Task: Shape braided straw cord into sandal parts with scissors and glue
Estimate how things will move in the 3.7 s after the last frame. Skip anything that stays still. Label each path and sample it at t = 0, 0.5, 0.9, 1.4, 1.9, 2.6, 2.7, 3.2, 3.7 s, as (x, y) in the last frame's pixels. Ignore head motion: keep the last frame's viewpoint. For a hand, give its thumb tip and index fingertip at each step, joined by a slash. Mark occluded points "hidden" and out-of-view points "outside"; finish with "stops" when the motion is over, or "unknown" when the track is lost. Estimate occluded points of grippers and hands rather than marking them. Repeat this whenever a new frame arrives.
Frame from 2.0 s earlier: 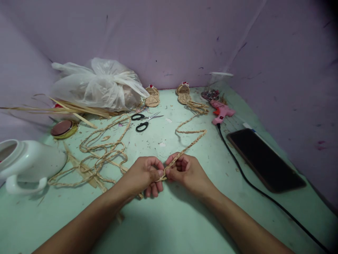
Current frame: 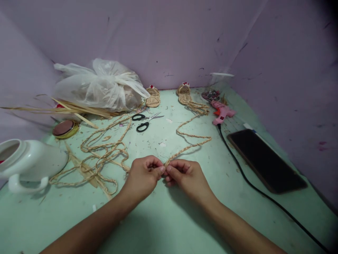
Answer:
braided straw cord: (166, 164) (167, 165) (165, 163) (165, 163) (166, 164) (157, 169) (158, 171) (159, 177) (159, 172)
left hand: (166, 168)/(164, 171) (163, 169)/(166, 174) (163, 167)/(164, 169) (166, 165)/(164, 169) (167, 170)/(164, 171) (157, 181)/(154, 185) (155, 181)/(156, 185) (158, 178)/(157, 183) (132, 152)/(130, 157)
right hand: (163, 167)/(164, 172) (164, 166)/(167, 170) (163, 165)/(166, 168) (164, 164)/(167, 167) (164, 167)/(166, 168) (171, 179)/(154, 170) (171, 178)/(156, 173) (166, 180)/(160, 183) (165, 176)/(163, 182)

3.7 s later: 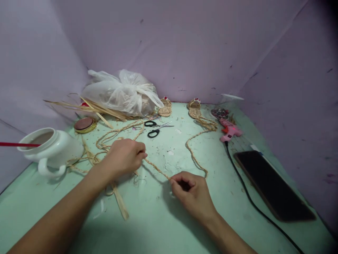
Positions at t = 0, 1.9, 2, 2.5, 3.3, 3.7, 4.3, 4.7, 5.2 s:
braided straw cord: (167, 177) (198, 173) (197, 173) (189, 173) (174, 172) (180, 166) (180, 170) (180, 166) (175, 174)
thin white tape roll: (232, 97) (232, 97) (232, 97) (241, 90) (167, 143) (172, 151) (175, 164) (170, 150) (168, 144)
left hand: (145, 154)/(141, 158) (221, 101)/(218, 104) (238, 97)/(232, 93) (244, 92)/(243, 86) (166, 149)/(165, 156) (168, 164)/(170, 167) (167, 179)/(174, 180) (169, 166)/(172, 172) (169, 160)/(172, 164)
right hand: (173, 182)/(170, 187) (156, 177)/(156, 176) unknown

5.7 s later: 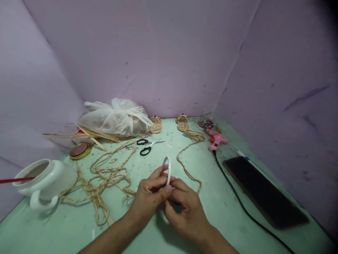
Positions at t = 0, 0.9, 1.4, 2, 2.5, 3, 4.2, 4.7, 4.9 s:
braided straw cord: (165, 199) (154, 194) (162, 191) (162, 193) (162, 192) (158, 202) (164, 184) stops
thin white tape roll: (167, 173) (156, 183) (146, 163) (155, 171) (153, 173) (130, 151) (122, 155) stops
left hand: (173, 187)/(177, 180) (136, 161)/(138, 168) (147, 175)/(147, 181) (160, 183)/(162, 189) (154, 183)/(160, 186) (133, 156)/(136, 155) (171, 187)/(171, 197) (169, 189)/(168, 200) (169, 187)/(168, 199)
right hand: (167, 200)/(158, 203) (165, 208)/(162, 214) (171, 194)/(165, 194) (168, 196)/(162, 196) (168, 195)/(162, 199) (165, 202)/(161, 210) (165, 186)/(163, 188) (167, 190)/(161, 190) (168, 191)/(160, 190)

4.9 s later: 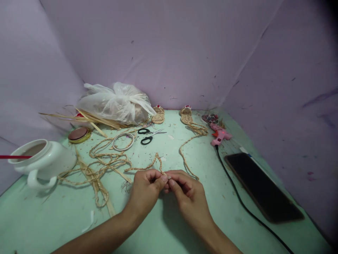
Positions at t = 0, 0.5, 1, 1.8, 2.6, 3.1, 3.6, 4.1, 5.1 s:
braided straw cord: (164, 173) (167, 173) (170, 171) (164, 180) (170, 181) (164, 179) (165, 179) (168, 179) (168, 179)
small piece of white tape: hidden hidden hidden (166, 178) (164, 171) (166, 174) (170, 178) (171, 183) (170, 181)
left hand: (170, 176)/(169, 188) (173, 178)/(171, 185) (172, 175)/(164, 182) (167, 173)/(165, 185) (165, 173)/(163, 183) (165, 176)/(162, 186) (169, 178)/(167, 188) (170, 184)/(169, 183) (170, 183)/(169, 183)
right hand: (169, 180)/(161, 178) (172, 174)/(166, 176) (179, 174)/(171, 170) (172, 183)/(167, 181) (186, 165)/(184, 167) (168, 180)/(168, 179) (168, 181)/(170, 181) stops

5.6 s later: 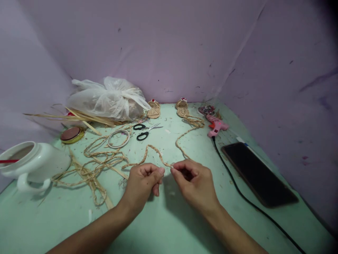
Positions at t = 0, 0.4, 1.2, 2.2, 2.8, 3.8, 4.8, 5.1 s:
braided straw cord: (168, 165) (164, 174) (165, 168) (163, 169) (166, 174) (167, 188) (165, 182) (168, 182)
left hand: (166, 169)/(163, 181) (167, 166)/(164, 182) (167, 170)/(167, 177) (159, 170)/(152, 186) (162, 172)/(165, 177) (158, 187)/(164, 195) (163, 180)/(160, 189) (165, 179)/(158, 185)
right hand: (172, 169)/(171, 173) (172, 176)/(165, 179) (167, 171)/(170, 176) (167, 169)/(169, 179) (165, 172)/(167, 178) (166, 182)/(169, 191) (168, 186)/(173, 195) (170, 185)/(168, 188)

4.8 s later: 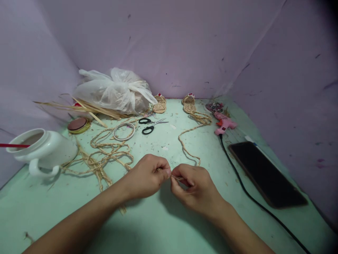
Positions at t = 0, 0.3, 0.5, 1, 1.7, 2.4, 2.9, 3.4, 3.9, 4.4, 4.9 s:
braided straw cord: (171, 175) (174, 175) (171, 169) (169, 169) (168, 165) (169, 167) (170, 171) (170, 163) (169, 164) (165, 167) (166, 163)
small piece of white tape: hidden (172, 175) (169, 169) (170, 170) (167, 165) (168, 167) (170, 172) (165, 164) (166, 166) (169, 169) (180, 162)
left hand: (170, 173)/(166, 182) (172, 173)/(164, 178) (168, 167)/(162, 173) (168, 168)/(166, 173) (165, 165)/(162, 170) (166, 164)/(164, 172) (168, 170)/(166, 178) (166, 162)/(165, 168) (164, 169)/(165, 171) (153, 166)/(160, 164) (122, 162)/(122, 167)
right hand: (174, 179)/(179, 188) (176, 179)/(173, 181) (172, 177)/(168, 161) (172, 172)/(169, 173) (172, 168)/(169, 158) (172, 168)/(170, 170) (172, 170)/(173, 179) (182, 161)/(175, 159) (182, 162)/(174, 160) (170, 169)/(170, 174) (181, 161)/(181, 165)

